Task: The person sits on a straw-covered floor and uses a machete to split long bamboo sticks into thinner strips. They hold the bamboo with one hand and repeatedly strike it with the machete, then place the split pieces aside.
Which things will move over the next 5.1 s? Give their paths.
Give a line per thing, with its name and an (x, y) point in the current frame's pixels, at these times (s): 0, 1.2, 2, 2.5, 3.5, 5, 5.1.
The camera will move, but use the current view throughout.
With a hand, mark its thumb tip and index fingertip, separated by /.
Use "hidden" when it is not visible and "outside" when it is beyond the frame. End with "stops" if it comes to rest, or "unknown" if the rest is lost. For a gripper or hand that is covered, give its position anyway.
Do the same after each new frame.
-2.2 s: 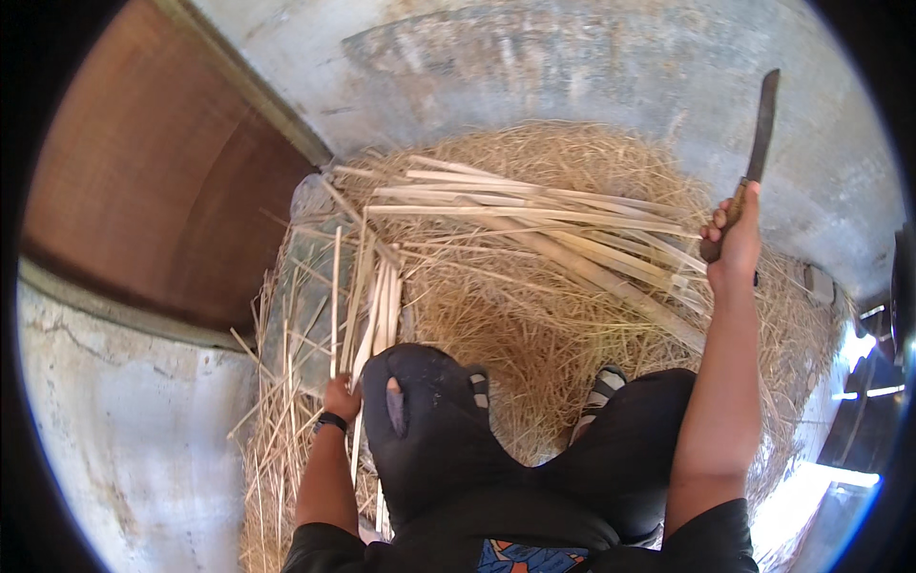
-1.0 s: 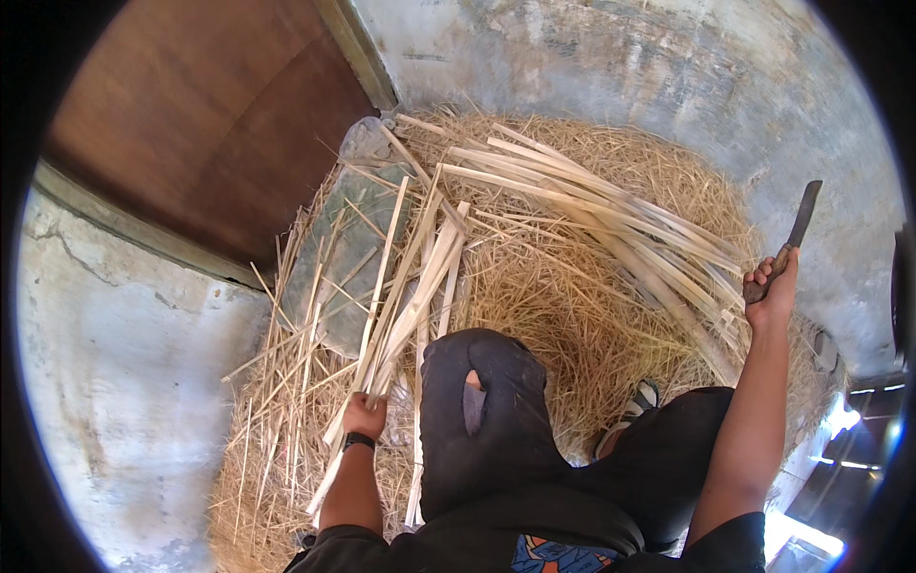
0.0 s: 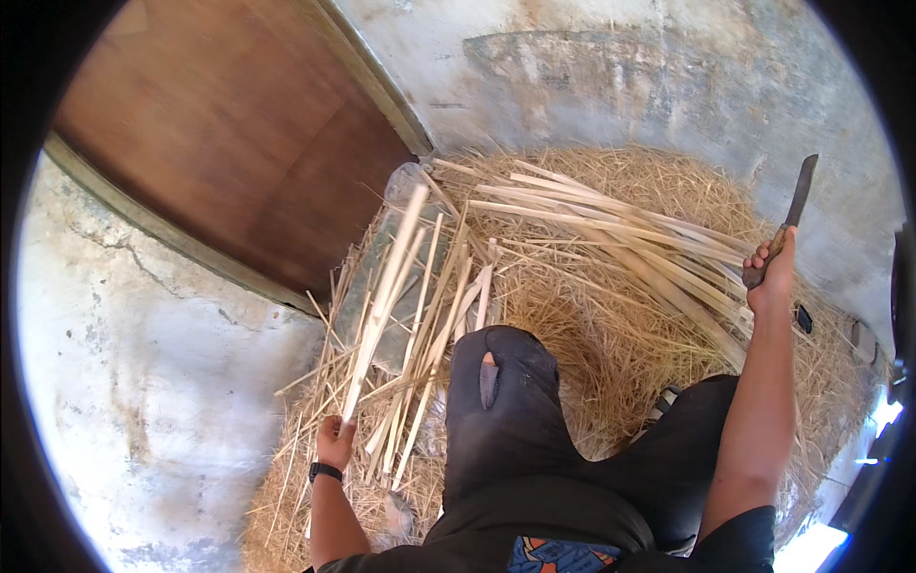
machete with wooden handle: (792, 222) (534, 278) (562, 225) (635, 165) (545, 274) (590, 195) (549, 241)
long flat bamboo strip: (372, 329) (531, 204) (559, 217) (535, 242) (568, 240) (591, 195) (585, 195)
left hand: (352, 423)/(344, 422) (437, 357)/(428, 343) (451, 361)/(432, 346) (440, 360)/(426, 344) (471, 358)/(476, 323) (499, 351)/(496, 360) (506, 358)/(494, 358)
right hand: (791, 227)/(771, 244) (619, 320)/(654, 291) (637, 302)/(674, 278) (669, 248)/(696, 248) (620, 315)/(655, 287) (661, 282)/(697, 265) (637, 302)/(676, 278)

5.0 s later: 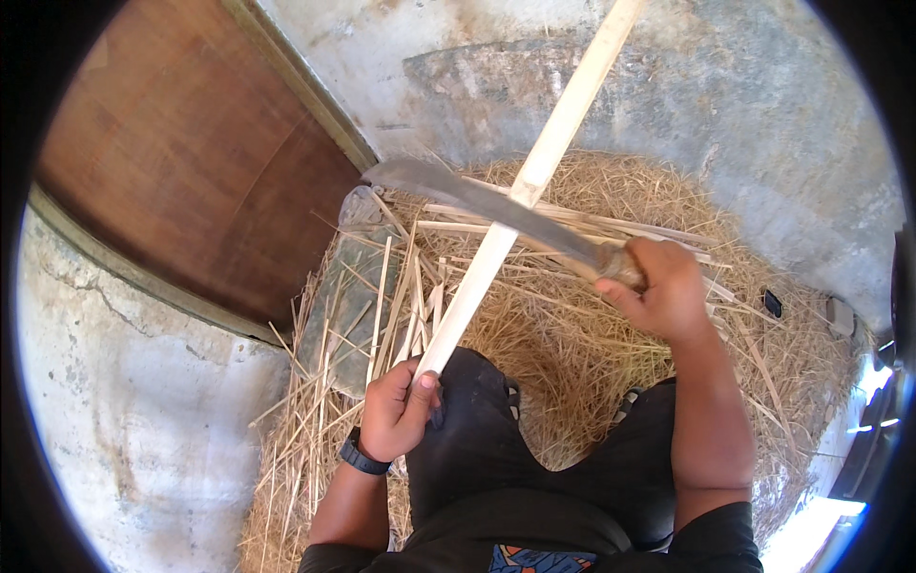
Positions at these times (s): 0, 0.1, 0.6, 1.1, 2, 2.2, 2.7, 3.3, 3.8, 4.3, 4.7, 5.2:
machete with wooden handle: (508, 213) (470, 265) (486, 244) (480, 284) (490, 324) (486, 340) (480, 333) (482, 347) (473, 368) (480, 338) (496, 308) (489, 331)
long flat bamboo strip: (515, 212) (508, 212) (507, 224) (486, 292) (496, 332) (500, 328) (504, 333) (509, 331) (498, 330) (492, 329) (496, 325) (507, 324)
left hand: (433, 377)/(433, 385) (441, 383)/(431, 382) (442, 398)/(432, 395) (412, 471)/(411, 482) (417, 484)/(406, 495) (419, 480)/(408, 492) (422, 480)/(407, 489) (423, 477)/(408, 484) (420, 477)/(404, 483) (412, 475)/(400, 488) (410, 473)/(403, 486) (420, 473)/(403, 480)
right hand: (590, 294)/(631, 271) (566, 317)/(609, 288) (576, 298)/(613, 279) (564, 316)/(589, 300) (569, 339)/(574, 319) (564, 346)/(571, 327) (555, 355)/(560, 334) (559, 363)/(566, 340) (553, 363)/(556, 339) (567, 348)/(562, 324) (578, 337)/(575, 314) (575, 349)/(574, 322)

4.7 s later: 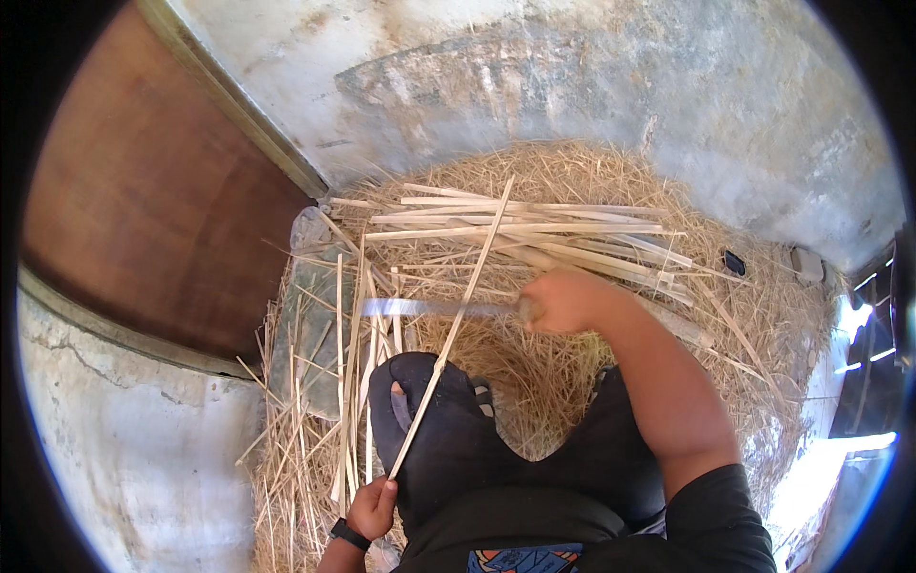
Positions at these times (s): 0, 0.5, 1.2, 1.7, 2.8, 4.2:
machete with wooden handle: (451, 308) (447, 331) (479, 277) (510, 215) (444, 284) (588, 193)
long flat bamboo strip: (455, 325) (466, 323) (446, 313) (458, 321) (440, 310) (427, 279)
left hand: (394, 484)/(391, 498) (404, 483)/(389, 492) (399, 493)/(379, 501) (388, 482)/(382, 494) (382, 478)/(383, 493) (394, 446)/(410, 474)
right hand: (537, 325)/(531, 303) (536, 337)/(530, 311) (564, 308)/(566, 285) (563, 280)/(568, 260) (536, 303)/(525, 285) (564, 222)/(573, 212)

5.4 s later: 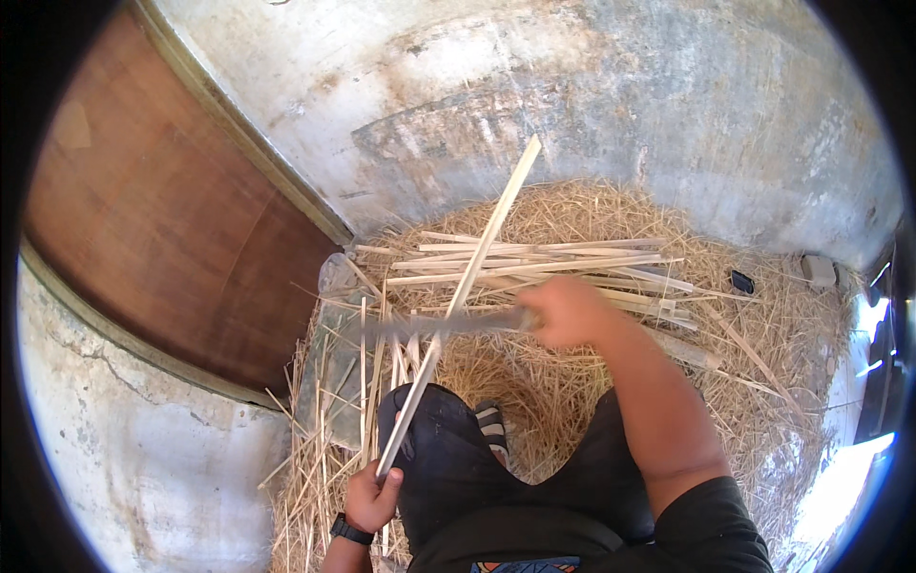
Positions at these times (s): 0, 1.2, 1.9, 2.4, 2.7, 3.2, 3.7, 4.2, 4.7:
machete with wooden handle: (455, 324) (496, 239) (422, 394) (430, 379) (424, 358) (456, 253) (429, 311) (419, 382) (439, 326)
long flat bamboo strip: (455, 308) (434, 311) (423, 320) (452, 312) (445, 314) (435, 309) (436, 313) (443, 316) (429, 296)
left hand: (401, 470)/(390, 478) (352, 461)/(344, 467) (406, 465)/(405, 481) (408, 449)/(421, 474) (413, 438)/(425, 465) (396, 450)/(410, 477) (393, 451)/(405, 482) (398, 457)/(405, 492) (375, 437)/(377, 441)
right hand: (534, 321)/(530, 304) (555, 286)/(554, 273) (502, 368)/(497, 355) (518, 347)/(508, 339) (501, 348)/(492, 339) (527, 298)/(527, 284) (516, 320)/(511, 309) (506, 343)/(496, 333) (534, 312)/(532, 295)

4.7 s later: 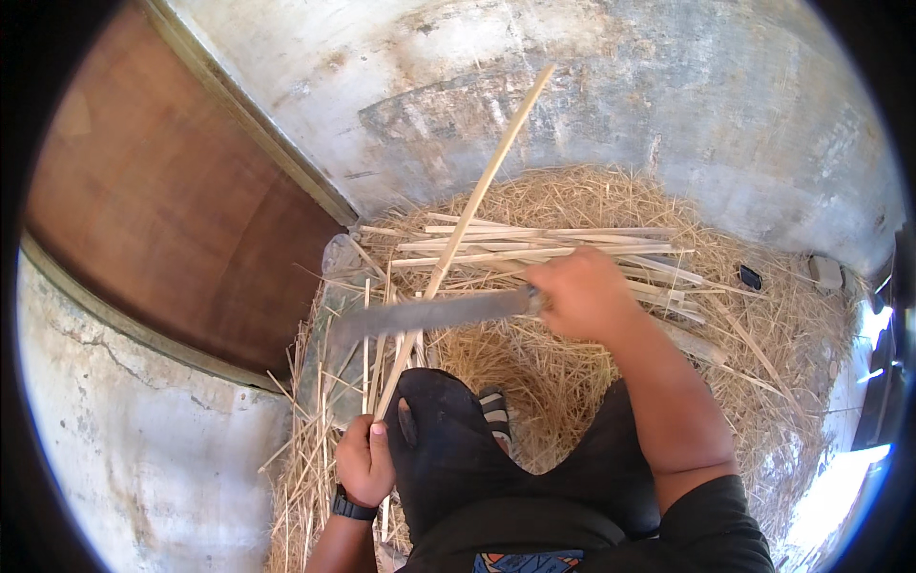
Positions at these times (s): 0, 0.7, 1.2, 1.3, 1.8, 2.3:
machete with wooden handle: (447, 311) (458, 288) (446, 323) (466, 279) (443, 307) (478, 290)
long flat bamboo strip: (437, 279) (451, 274) (443, 284) (431, 270) (453, 289) (472, 337)
left hand: (378, 425)/(380, 428) (355, 424)/(358, 429) (369, 424)/(355, 428) (366, 428)/(350, 431) (378, 441)/(376, 449) (399, 482)/(404, 496)
right hand: (545, 299)/(544, 281) (568, 275)/(569, 262) (552, 290)/(552, 277) (563, 279)/(563, 264) (535, 308)/(535, 290) (542, 327)/(540, 304)

